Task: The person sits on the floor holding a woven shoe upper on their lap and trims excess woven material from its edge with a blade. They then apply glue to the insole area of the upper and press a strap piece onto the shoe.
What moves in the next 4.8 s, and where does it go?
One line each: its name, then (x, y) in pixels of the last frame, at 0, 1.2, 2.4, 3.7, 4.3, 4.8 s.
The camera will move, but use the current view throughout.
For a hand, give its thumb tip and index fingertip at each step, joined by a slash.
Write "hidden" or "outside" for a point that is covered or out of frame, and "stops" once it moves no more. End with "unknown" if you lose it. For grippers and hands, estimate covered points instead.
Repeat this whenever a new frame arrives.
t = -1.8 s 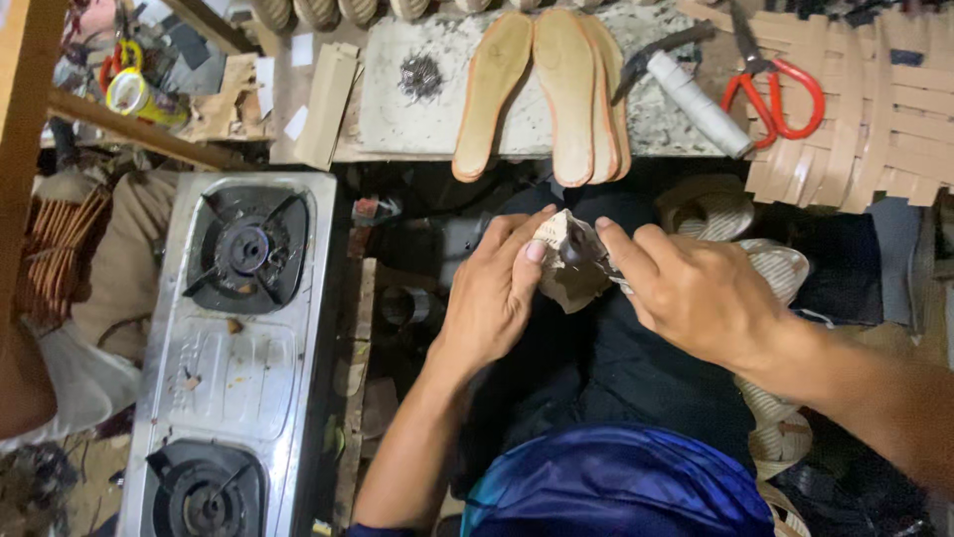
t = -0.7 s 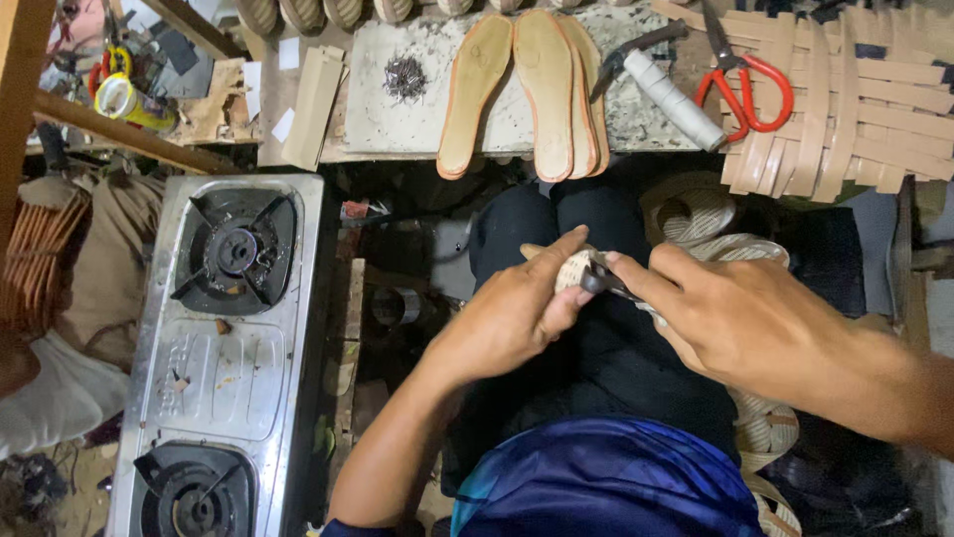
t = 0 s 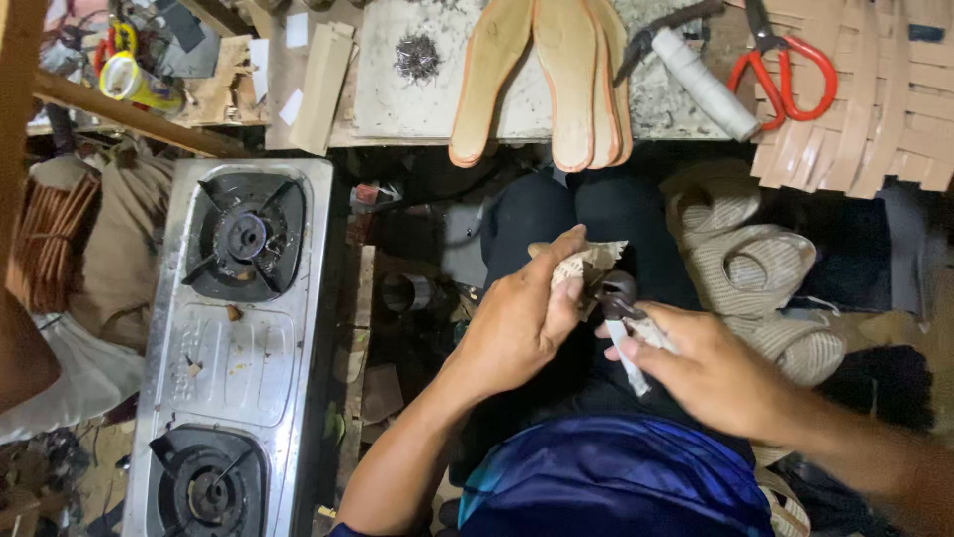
woven beige shoe upper on a last: (584, 268) (589, 283) (584, 286) (585, 288) (578, 279) (555, 283)
pincers with white-wrapped handles: (628, 321) (639, 343) (621, 358) (612, 374) (583, 350) (659, 359)
left hand: (577, 286)/(577, 230) (587, 324)/(590, 275) (568, 343)/(574, 298) (561, 351)/(567, 309) (548, 326)/(553, 285) (524, 306)/(520, 275)
right hand: (623, 344)/(606, 333) (638, 369)/(620, 360) (636, 383)/(603, 377) (619, 388)/(605, 398) (592, 374)/(611, 371) (602, 333)/(589, 307)

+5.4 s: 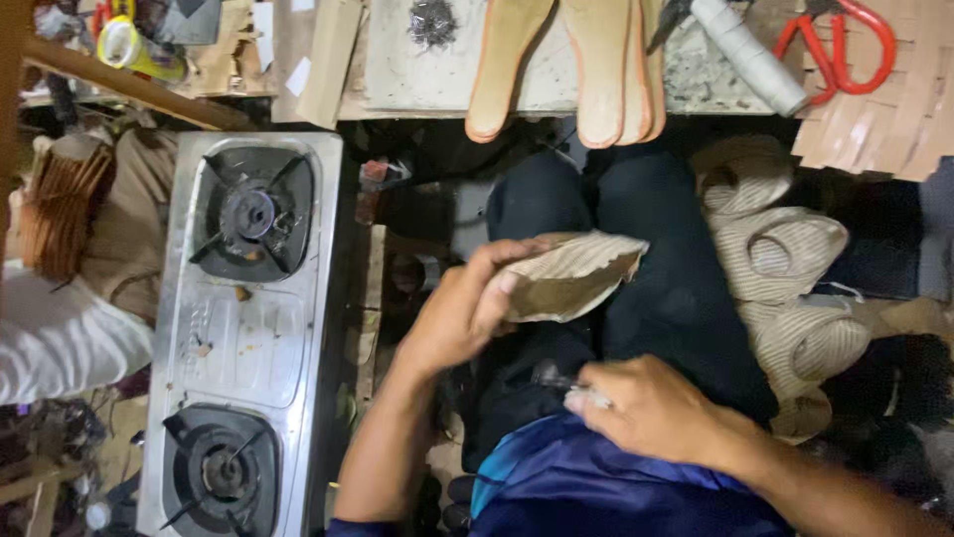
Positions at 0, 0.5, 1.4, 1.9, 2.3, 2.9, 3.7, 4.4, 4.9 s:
woven beige shoe upper on a last: (566, 277) (596, 284) (604, 284) (606, 288) (605, 288) (610, 280) (613, 290) stops
pincers with white-wrapped handles: (578, 391) (560, 347) stops
hammer with white-wrapped handle: (733, 42) (733, 42) (854, 240) (692, 242) (709, 223) (812, 186) (701, 257) (684, 222) (677, 224)
left hand: (515, 277)/(527, 252) (583, 194)/(582, 195) (624, 184)/(633, 195) (629, 181)/(637, 191) (624, 184)/(634, 192) (587, 158)/(643, 190) (620, 186)/(643, 197) (637, 211)/(645, 193) (638, 204)/(648, 189)
right hand: (576, 405)/(597, 397) (709, 118)/(728, 94) (784, 247)/(819, 209) (675, 272)/(686, 244) (690, 253)/(686, 235) (754, 255)/(771, 193) (676, 284)/(692, 250) (668, 245)/(682, 232) (661, 257)/(672, 223)

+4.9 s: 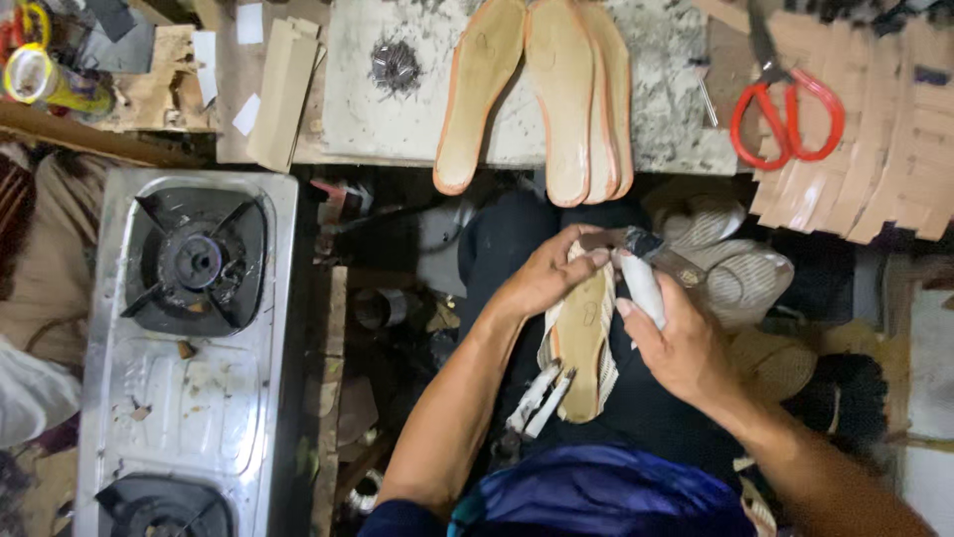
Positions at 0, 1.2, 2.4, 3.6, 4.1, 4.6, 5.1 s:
woven beige shoe upper on a last: (581, 331) (584, 326) (587, 322) (562, 331) (562, 331) (562, 331) (570, 341)
hammer with white-wrapped handle: (641, 279) (671, 281) (691, 233) (712, 147) stops
left hand: (603, 253)/(612, 235) (546, 199)/(609, 223) (556, 198)/(614, 211) unknown
right hand: (626, 311)/(636, 275) (654, 317)/(656, 294) (676, 268)/(694, 247) (624, 283)/(629, 259) (621, 290)/(629, 268) (622, 291)/(626, 270) (623, 282)/(625, 263)

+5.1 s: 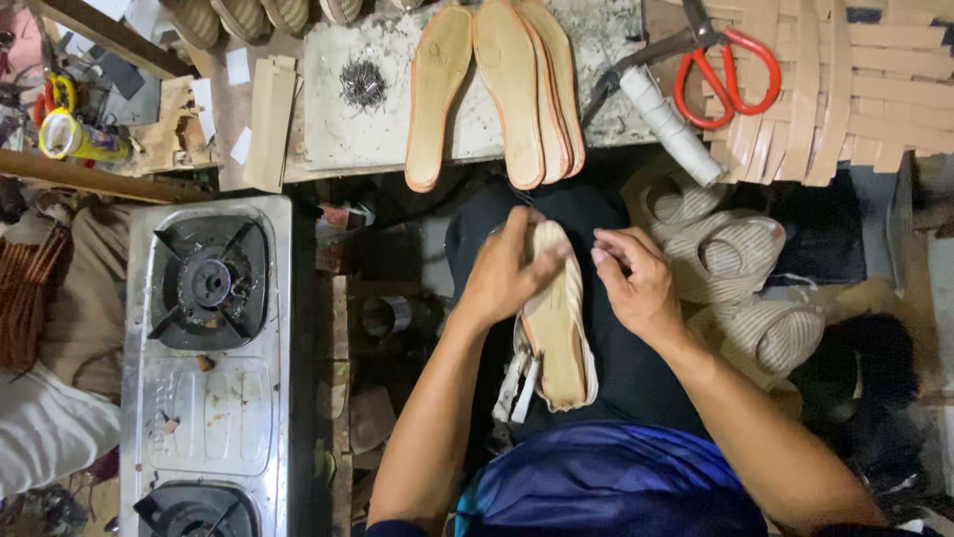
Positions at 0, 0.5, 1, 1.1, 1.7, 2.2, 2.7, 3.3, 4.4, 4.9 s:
woven beige shoe upper on a last: (556, 318) (500, 275) (554, 353) (553, 350) (484, 333) (521, 348) (539, 342) (587, 364) (582, 351) (562, 261)
pincers with white-wrapped handles: (516, 391) (516, 391) hidden hidden hidden (688, 289) (731, 292) (637, 361) (664, 362) (615, 345)
left hand: (558, 254)/(540, 227) (410, 268)/(380, 237) (556, 368)/(528, 274) (554, 348)/(529, 259) (445, 298)/(412, 218) (500, 325)/(482, 271) (510, 293)/(500, 256) (591, 351)/(581, 275) (591, 325)/(590, 244) (506, 310)/(500, 251)
right hand: (598, 253)/(598, 234) (621, 292)/(613, 241) (553, 327)/(549, 259) (555, 317)/(547, 255) (534, 388)/(522, 366) (696, 323)/(675, 271) (733, 292)/(723, 261) (646, 386)/(617, 374) (663, 366)/(646, 353) (612, 362)/(604, 363)

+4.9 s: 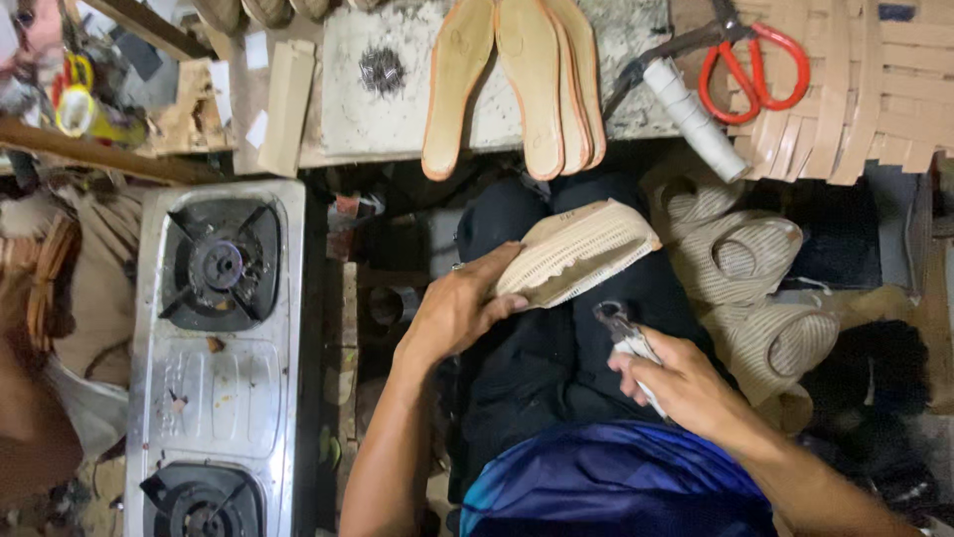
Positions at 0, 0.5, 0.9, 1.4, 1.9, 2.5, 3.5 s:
woven beige shoe upper on a last: (578, 257) (571, 239) (574, 241) (583, 235) (588, 231) (589, 233) (577, 236)
pincers with white-wrapped handles: (629, 343) (577, 308) (575, 292) (582, 295) (598, 285) (622, 262) (596, 268)
left hand: (521, 304)/(517, 245) (526, 306)/(518, 263) (529, 313)/(525, 266) (543, 290)/(562, 249) (570, 278)/(579, 232) (582, 258)/(589, 209) (543, 283)/(557, 217)
right hand: (624, 360)/(616, 361) (577, 326)/(569, 298) (592, 331)/(577, 284) (597, 323)/(586, 280) (616, 304)/(610, 272) (640, 288)/(641, 258) (609, 289)/(619, 274)

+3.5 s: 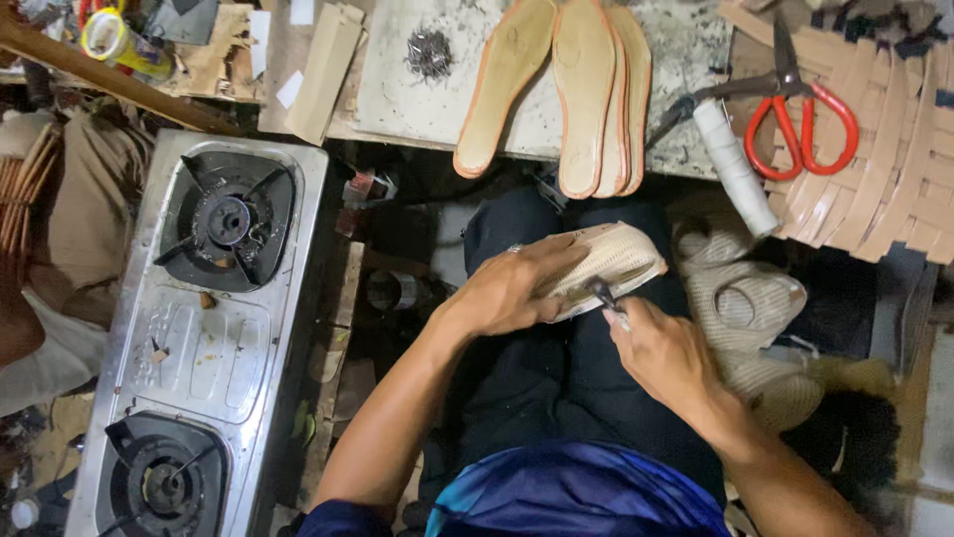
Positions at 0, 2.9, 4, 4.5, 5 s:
woven beige shoe upper on a last: (599, 268) (535, 203) (579, 258) (579, 261) (586, 257)
pincers with white-wrapped handles: (611, 303) hidden (590, 339) (556, 344) (573, 323)
tan insole with orange underside: (583, 97) (507, 54) (499, 139) stops
left hand: (557, 309)/(584, 246) (630, 207)/(637, 166) (517, 318)/(527, 273) (512, 321)/(529, 272) (518, 320)/(537, 275)
right hand: (621, 326)/(633, 313) (535, 289)/(537, 274) (589, 350)/(581, 325) (559, 350)/(557, 340) (577, 343)/(558, 312)

